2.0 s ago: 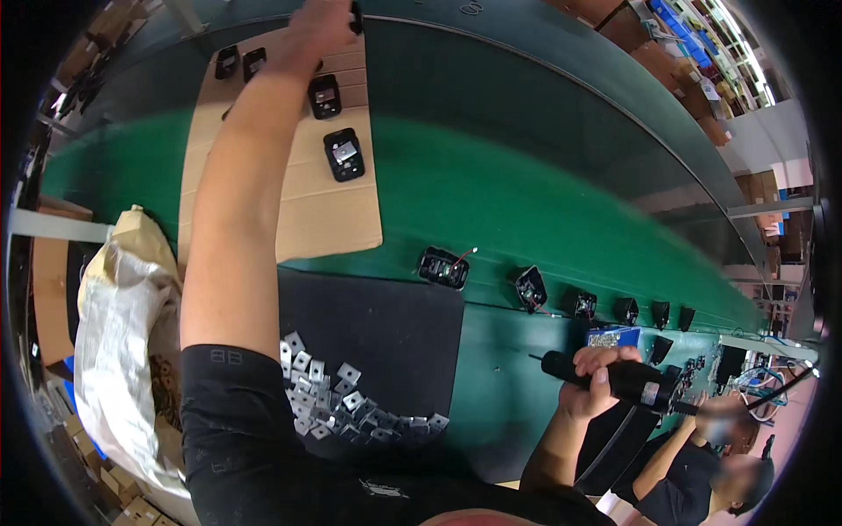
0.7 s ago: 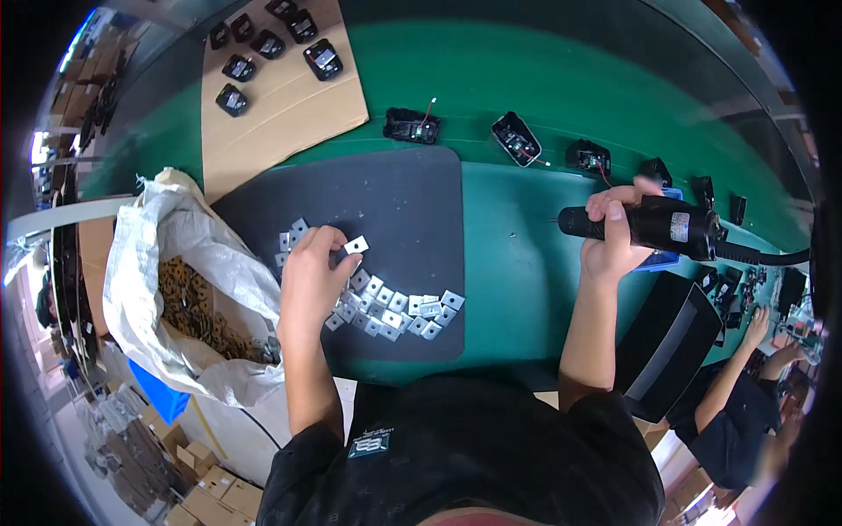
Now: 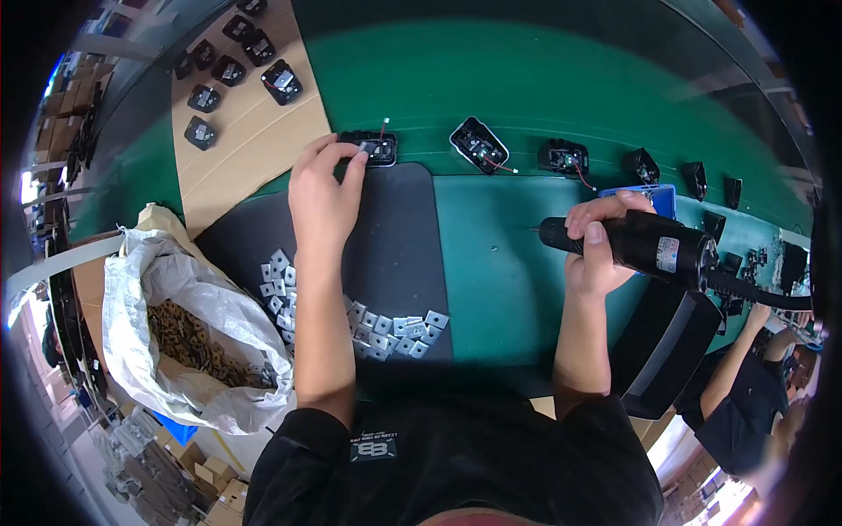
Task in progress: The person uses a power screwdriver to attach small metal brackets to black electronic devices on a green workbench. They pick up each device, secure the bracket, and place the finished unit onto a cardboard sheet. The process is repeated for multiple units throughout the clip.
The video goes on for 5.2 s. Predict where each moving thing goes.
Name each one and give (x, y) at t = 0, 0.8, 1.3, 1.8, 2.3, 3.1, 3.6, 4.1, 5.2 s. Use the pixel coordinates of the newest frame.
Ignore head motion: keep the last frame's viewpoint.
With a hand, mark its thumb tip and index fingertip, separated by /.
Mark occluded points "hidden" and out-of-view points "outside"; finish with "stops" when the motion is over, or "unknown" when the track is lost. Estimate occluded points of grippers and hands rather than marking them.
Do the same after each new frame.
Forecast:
black power screwdriver: (634, 245) (592, 249) (593, 299) (575, 320) (533, 347) (437, 275) (420, 259) (455, 261) (708, 278)
black device housing: (371, 149) (369, 252) (366, 245) (370, 256) (370, 256) (385, 254) (384, 255) (386, 250) (283, 83)
small square metal bracket: (367, 147) (355, 241) (367, 246) (370, 246) (373, 245) (386, 248) (388, 244) (385, 241) (284, 81)
left hand: (357, 157)/(351, 152) (347, 253)/(342, 242) (362, 255)/(353, 248) (388, 277)/(380, 246) (442, 326)/(430, 311) (399, 281)/(382, 222) (400, 279)/(384, 220) (402, 275)/(384, 217) (316, 272)/(296, 253)
right hand: (591, 223)/(626, 189) (564, 242)/(588, 183) (591, 313)/(620, 234) (597, 360)/(626, 257) (570, 411)/(591, 313) (402, 277)/(460, 193) (383, 255)/(418, 209) (387, 255)/(420, 213) (715, 254)/(740, 249)

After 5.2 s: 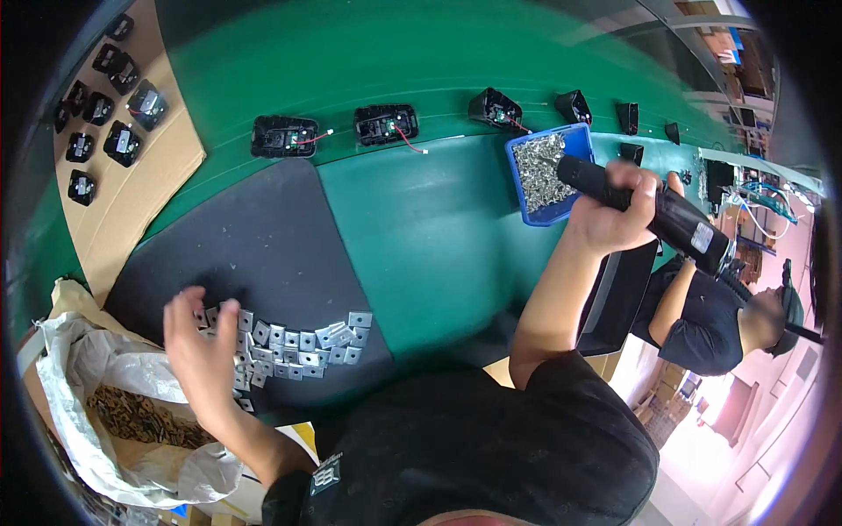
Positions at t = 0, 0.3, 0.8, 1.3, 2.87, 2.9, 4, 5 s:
black power screwdriver: (645, 208) (649, 197) (655, 228) (651, 237) (602, 257) (596, 259) (547, 295) (499, 292)
black device housing: (284, 135) (284, 135) (284, 135) (263, 141) (295, 235) (294, 235) (283, 237) (283, 237)
small square metal bracket: hidden (234, 316) (239, 175) (241, 155) (287, 225) (287, 224) (282, 236) (282, 236)
left hand: (221, 307)/(196, 293) (237, 330)/(220, 313) (246, 182)/(230, 177) (249, 157)/(237, 152) (287, 239)/(267, 221) (287, 239)/(269, 223) (372, 298)/(361, 271) (366, 300)/(338, 290)
right hand: (650, 183)/(675, 173) (656, 172)/(682, 161) (667, 218)/(692, 202) (666, 223)/(690, 206) (623, 261)/(656, 208) (617, 265)/(648, 211) (605, 328)/(648, 219) (554, 326)/(587, 194)

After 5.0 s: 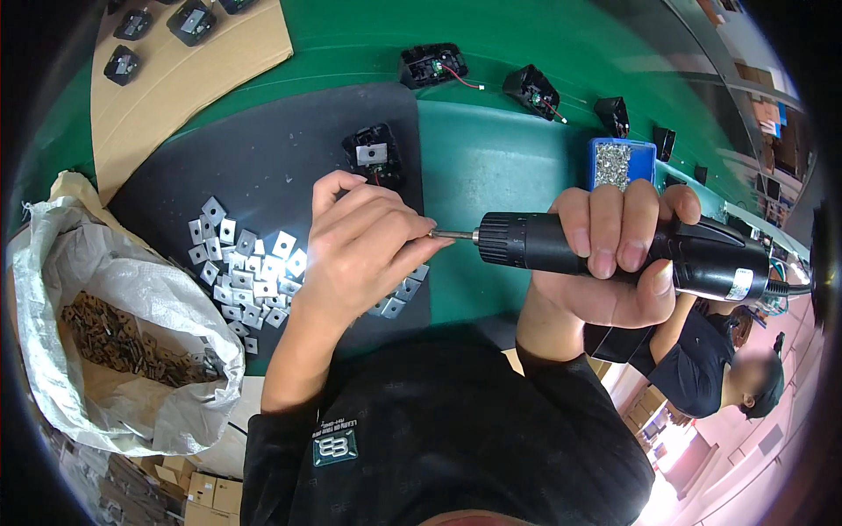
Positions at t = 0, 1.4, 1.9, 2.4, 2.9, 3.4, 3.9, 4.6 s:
black power screwdriver: (625, 251) (554, 172) (675, 218) (685, 213) (704, 265) (671, 227) (641, 218) (633, 227)
black device housing: (374, 155) (381, 168) (164, 63) (153, 78) stops
black device housing: (433, 64) (433, 64) (433, 64) (433, 64) (391, 93) (343, 197) (379, 194) (389, 187)
small square metal bracket: (372, 154) (381, 157) (164, 61) (153, 78) stops
left hand: (439, 246)/(420, 226) (394, 198)/(385, 121) (187, 68)/(142, 60) (311, 69)/(262, 29) (375, 111)/(394, 55) (323, 197)/(364, 165) (368, 199)/(368, 153) (246, 216)/(224, 199)
right hand: (665, 287)/(707, 191) (442, 159)/(521, 95) (685, 210)/(708, 185) (683, 185)/(703, 180) (715, 249)/(734, 239) (686, 223)/(703, 188) (640, 204)/(663, 159) (622, 223)/(660, 174)

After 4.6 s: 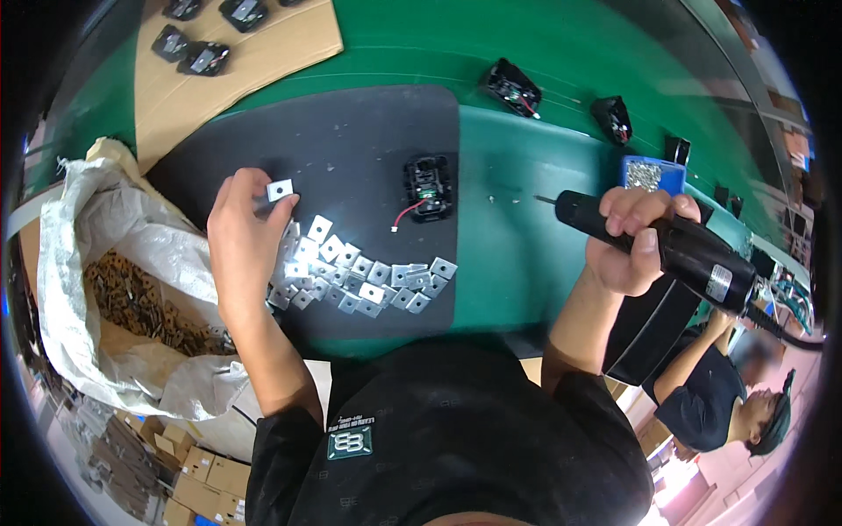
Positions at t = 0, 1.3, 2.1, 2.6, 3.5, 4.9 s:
black power screwdriver: (658, 245) (656, 264) (659, 328) (654, 326) (607, 220) (656, 245)
black device housing: (428, 187) (430, 195) (438, 189) (438, 189) (440, 196) (287, 34)
small square metal bracket: (279, 191) (426, 185) (434, 183) (434, 183) (440, 184) (286, 28)
left hand: (285, 200)/(265, 180) (427, 187)/(427, 162) (485, 287)/(482, 266) (481, 290)/(487, 267) (444, 231)/(448, 153) (356, 131)/(333, 92)
right hand: (647, 239)/(687, 195) (659, 296)/(700, 221) (694, 395)/(746, 321) (691, 395)/(746, 324) (579, 228)/(640, 164) (649, 234)/(678, 197)

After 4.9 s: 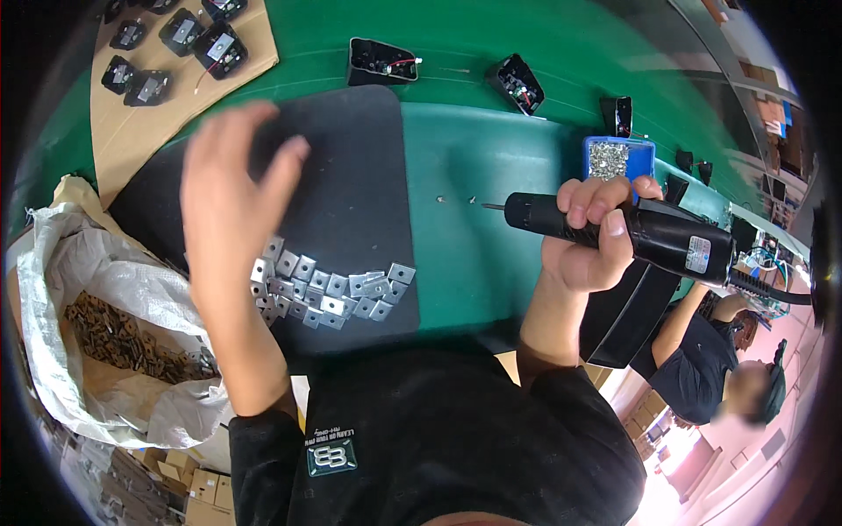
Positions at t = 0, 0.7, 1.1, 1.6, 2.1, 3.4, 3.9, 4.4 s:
black power screwdriver: (621, 231) (625, 235) (619, 218) (602, 225) (601, 229) (612, 278) (586, 302) (563, 294)
black device housing: (382, 62) (382, 62) (373, 61) (364, 141) (343, 214) stops
small square metal bracket: hidden (293, 228) (355, 52) (327, 130) (304, 226) hidden (349, 216) (349, 216)
left hand: (291, 146)/(264, 110) (291, 232)/(274, 225) (355, 61)/(334, 61) (357, 137)/(341, 124) (306, 241)/(286, 229) (388, 267)/(366, 228) (411, 291)/(403, 270) (407, 287)/(390, 263)
right hand: (612, 221)/(644, 177) (625, 233)/(651, 178) (591, 203)/(628, 162) (625, 218)/(635, 174) (616, 232)/(639, 167) (667, 324)/(705, 236) (650, 371)/(690, 277) (631, 364)/(671, 262)

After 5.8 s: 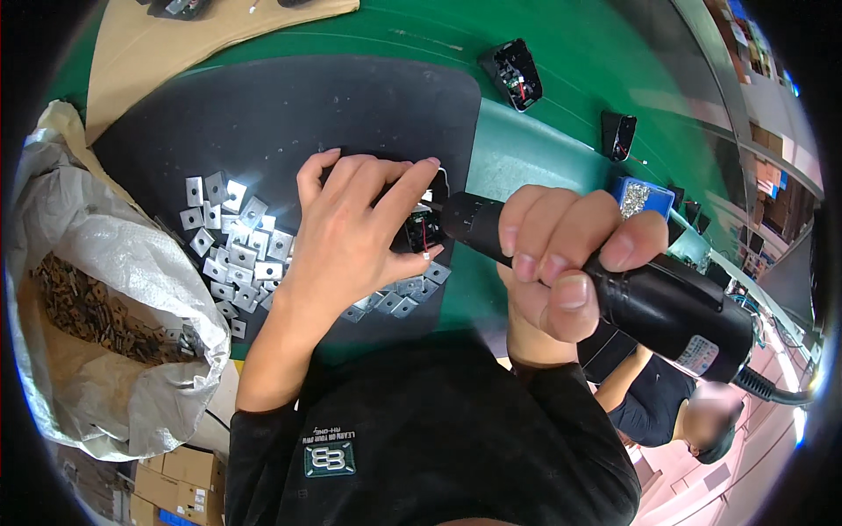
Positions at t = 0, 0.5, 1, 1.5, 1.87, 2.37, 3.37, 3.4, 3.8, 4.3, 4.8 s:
black power screwdriver: (605, 274) (640, 293) (672, 292) (659, 255) (645, 248) (642, 282) (656, 294) (656, 294) (657, 293) (660, 305) (650, 305)
black device housing: (421, 217) (462, 238) (163, 70) (111, 68) stops
black device housing: (512, 75) (512, 75) (512, 75) (512, 75) (512, 75) (512, 75) (476, 46) (474, 47) (471, 45) (444, 107) (414, 191)
small square metal bracket: (424, 200) (295, 124) (162, 65) (109, 69) (112, 60) stops
small square metal bracket: hidden hidden hidden hidden hidden (276, 195) (449, 39) (446, 40) (446, 41) (425, 89) (408, 182)
left hand: (424, 247)/(429, 164) (459, 269)/(483, 196) (192, 103)/(150, 33) unknown
right hand: (558, 293)/(627, 247) (647, 320)/(678, 264) (678, 315)/(702, 270) (653, 258)/(675, 213) (645, 250)/(669, 201) (665, 294)/(686, 253) (651, 309)/(672, 267) (651, 308)/(672, 267) (650, 307)/(671, 265) (654, 319)/(676, 274) (652, 322)/(680, 270)

